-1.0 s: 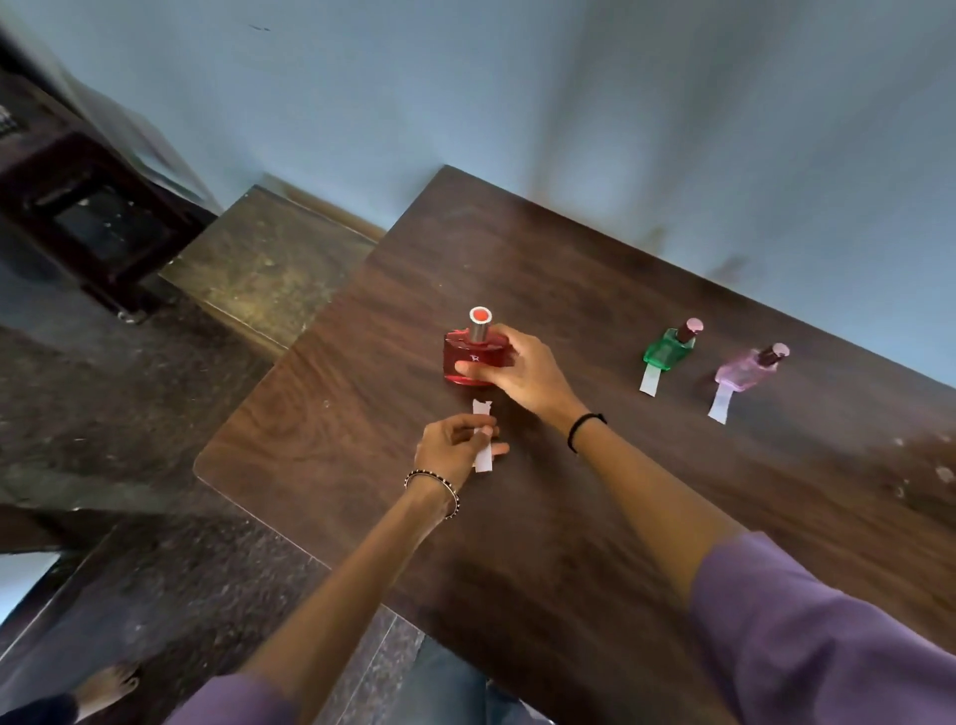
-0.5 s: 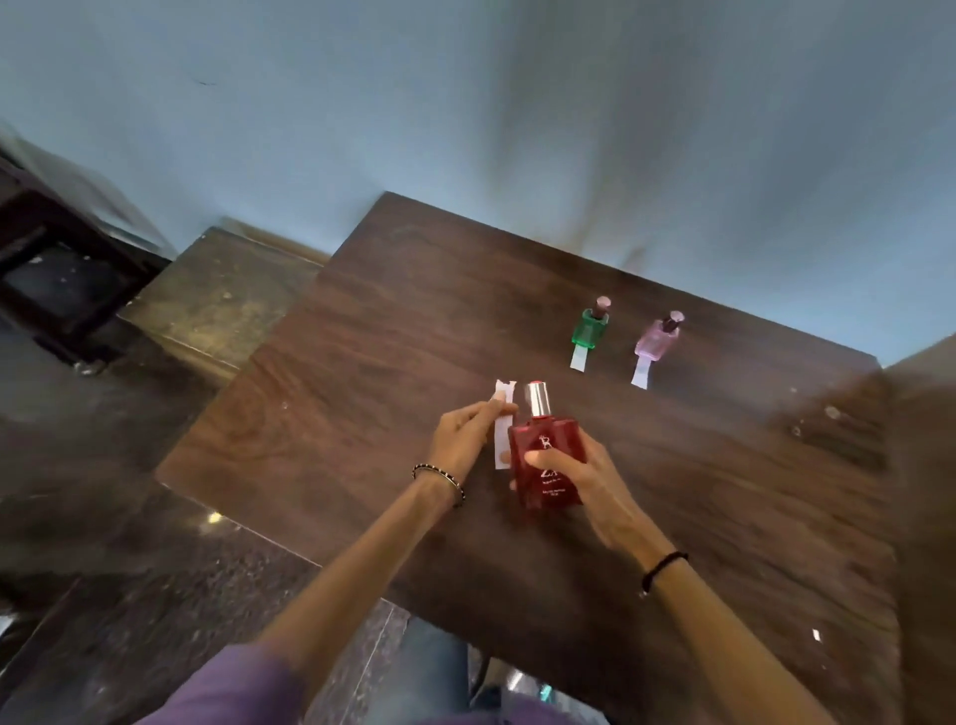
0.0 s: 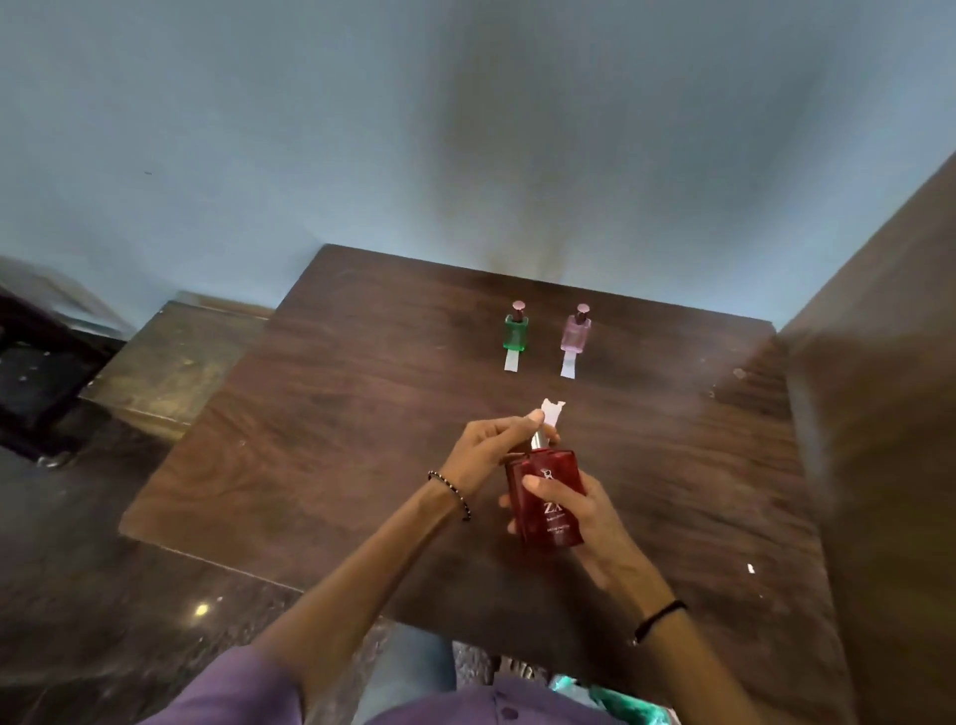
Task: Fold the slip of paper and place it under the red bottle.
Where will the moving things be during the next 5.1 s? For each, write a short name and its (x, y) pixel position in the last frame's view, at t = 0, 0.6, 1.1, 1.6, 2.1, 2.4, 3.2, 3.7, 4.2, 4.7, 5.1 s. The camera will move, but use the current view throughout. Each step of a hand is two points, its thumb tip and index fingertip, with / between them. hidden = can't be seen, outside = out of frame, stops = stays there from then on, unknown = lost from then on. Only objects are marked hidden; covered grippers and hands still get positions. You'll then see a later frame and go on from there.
red perfume bottle: (547, 498) (568, 480) (573, 465) (583, 512) (612, 502) (599, 466) (587, 464) (602, 505) (591, 492) (598, 497) (615, 505)
white paper slip: (548, 420) (560, 405) (550, 397) (549, 415) (560, 427) (569, 434) (563, 433) (567, 439) (593, 412) stops
silver and red bottle cap: (539, 438) (559, 428) (555, 407) (553, 392) (554, 400) (563, 407) (558, 408) (563, 412) (587, 424) (591, 433) (606, 442)
left hand: (541, 413)/(553, 442) (567, 403)/(571, 436) (572, 389)/(567, 414) (562, 366)/(562, 393) (557, 377)/(562, 399) (567, 383)/(570, 408) (565, 384)/(567, 408) (566, 388)/(575, 414) (592, 405)/(595, 431) (610, 418)/(596, 447) (620, 427)/(607, 461)
right hand: (524, 481)/(517, 471) (541, 469)/(562, 451) (552, 458)/(582, 447) (559, 496)/(557, 473) (597, 481)/(592, 415) (569, 467)/(590, 406) (553, 475)/(580, 411) (587, 475)/(573, 464) (598, 445)/(579, 462) (606, 453)/(587, 470) (620, 459)/(599, 472)

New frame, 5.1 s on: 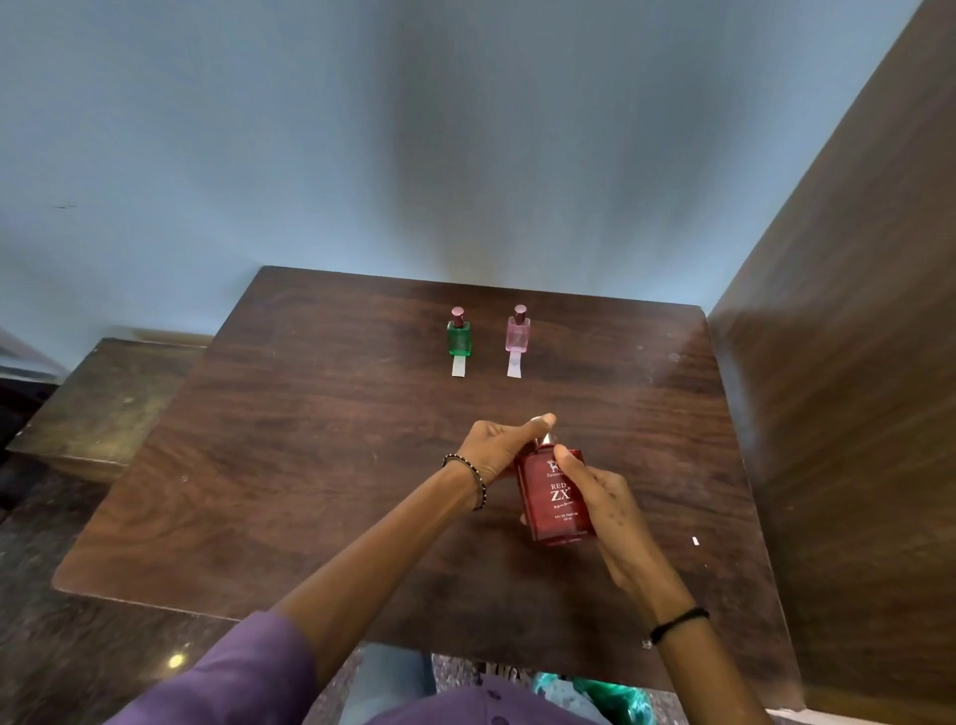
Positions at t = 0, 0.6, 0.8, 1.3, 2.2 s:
red perfume bottle: (556, 495) (567, 444) (577, 415) (593, 334) (584, 330)
white paper slip: (531, 414) (534, 418) (540, 410) (567, 379) (575, 369)
silver and red bottle cap: (544, 435) (551, 394) (573, 366) (609, 307) (597, 309)
left hand: (554, 419)/(547, 453) (534, 419)/(545, 411) (541, 414)/(545, 397) (568, 382)/(570, 378) (573, 374)/(576, 360)
right hand: (555, 450)/(541, 465) (551, 430)/(552, 420) (565, 399)/(568, 392) (584, 336)/(594, 320) (581, 342)/(593, 315)

